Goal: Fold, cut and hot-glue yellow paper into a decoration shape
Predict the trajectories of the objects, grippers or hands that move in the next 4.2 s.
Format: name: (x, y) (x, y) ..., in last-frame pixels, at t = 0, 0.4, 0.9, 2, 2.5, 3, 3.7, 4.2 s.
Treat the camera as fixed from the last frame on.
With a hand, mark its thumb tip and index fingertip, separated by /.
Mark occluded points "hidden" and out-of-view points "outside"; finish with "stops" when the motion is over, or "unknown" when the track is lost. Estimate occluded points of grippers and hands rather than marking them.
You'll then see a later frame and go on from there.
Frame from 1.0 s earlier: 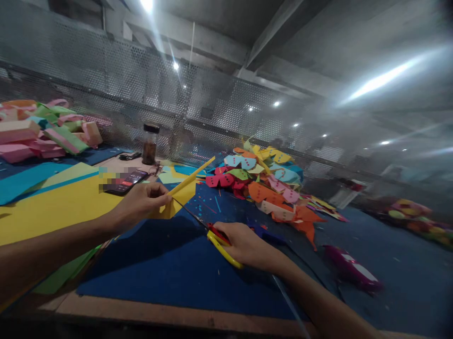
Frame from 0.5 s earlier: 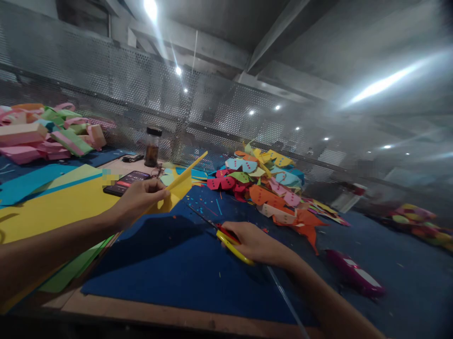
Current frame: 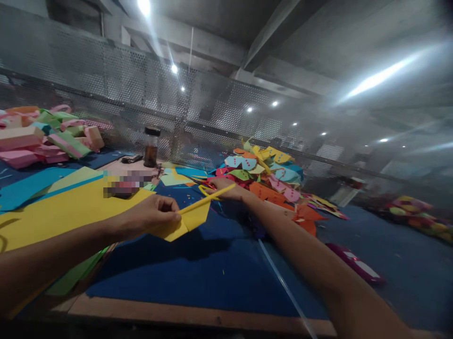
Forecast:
folded yellow paper: (188, 217) (189, 223) (194, 232) (191, 262) (190, 260) (190, 259) (194, 262) (193, 264)
yellow and red scissors: (206, 188) (187, 181) (191, 184) stops
left hand: (185, 219)/(174, 218) (187, 224)/(175, 225) (192, 233)/(180, 232) (196, 250)/(194, 248) (189, 246)/(194, 248) (183, 244)/(192, 252) (190, 251)/(195, 261) (195, 252)/(194, 259)
right hand: (205, 191)/(209, 190) (194, 181)/(196, 178) (244, 202)/(241, 201) (201, 268)/(203, 265) (201, 271)/(201, 268) (202, 265)/(203, 266) (207, 262)/(204, 264) (205, 261)/(206, 261)

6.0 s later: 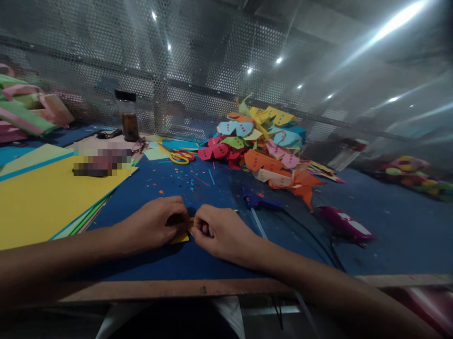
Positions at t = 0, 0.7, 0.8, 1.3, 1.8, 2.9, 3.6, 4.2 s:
right hand: (196, 231)/(198, 233) (196, 231)/(200, 234) (197, 231)/(201, 234) (196, 232)/(200, 235) (194, 231)/(188, 230) (195, 231)/(197, 231) (195, 232)/(198, 234) (195, 232)/(188, 232)

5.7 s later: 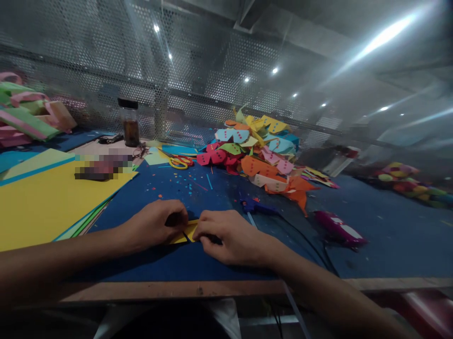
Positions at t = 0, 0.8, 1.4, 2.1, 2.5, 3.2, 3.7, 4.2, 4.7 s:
left hand: (179, 226)/(182, 227) (177, 227)/(182, 227) (180, 228)/(182, 229) (175, 226)/(180, 229) (182, 232)/(180, 233) (184, 231)/(180, 240) (181, 232)/(179, 242) (179, 220)/(179, 230) (178, 222)/(181, 232)
right hand: (204, 237)/(195, 242) (204, 237)/(193, 242) (203, 235)/(186, 235) (206, 237)/(195, 243) (196, 221)/(194, 219) (202, 226)/(203, 226) (196, 219)/(192, 221) stops

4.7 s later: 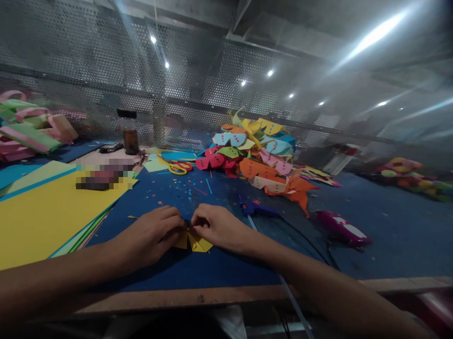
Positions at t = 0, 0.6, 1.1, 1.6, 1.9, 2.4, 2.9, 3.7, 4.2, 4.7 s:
left hand: (178, 228)/(181, 238) (182, 236)/(176, 248) (177, 238)/(177, 246) (177, 237)/(175, 247) (178, 236)/(175, 246) (173, 237)/(179, 245) (175, 235)/(177, 247) stops
right hand: (197, 227)/(192, 230) (195, 228)/(188, 228) (194, 231)/(186, 232) (190, 237)/(186, 235) stops

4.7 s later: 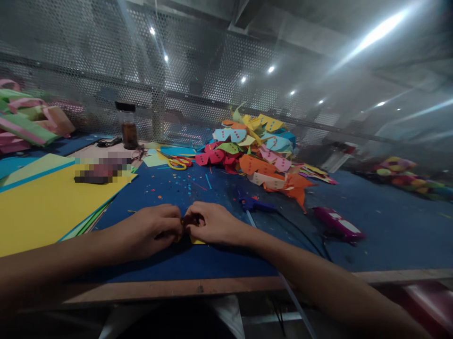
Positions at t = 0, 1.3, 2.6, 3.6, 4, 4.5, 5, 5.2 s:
folded yellow paper: (195, 239) (193, 226) (193, 235) (194, 234) (196, 235) stops
left hand: (174, 230)/(176, 243) (171, 234)/(176, 247) (169, 240)/(181, 248) unknown

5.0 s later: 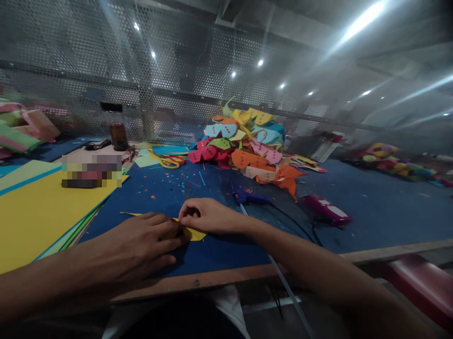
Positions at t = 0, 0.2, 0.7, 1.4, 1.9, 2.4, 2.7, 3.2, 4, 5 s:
folded yellow paper: (191, 233) (191, 233) (190, 234) (185, 232) (184, 229) (183, 229) (186, 231) (187, 232) (185, 229) (183, 224)
right hand: (182, 222)/(180, 222) (182, 222)/(180, 222) (186, 226)/(180, 224) (184, 227)/(180, 223) (184, 225)/(180, 222) (185, 224)/(181, 222) (188, 223)/(181, 222) (189, 223)/(181, 222) (191, 222)/(190, 220) (191, 214)/(192, 217)

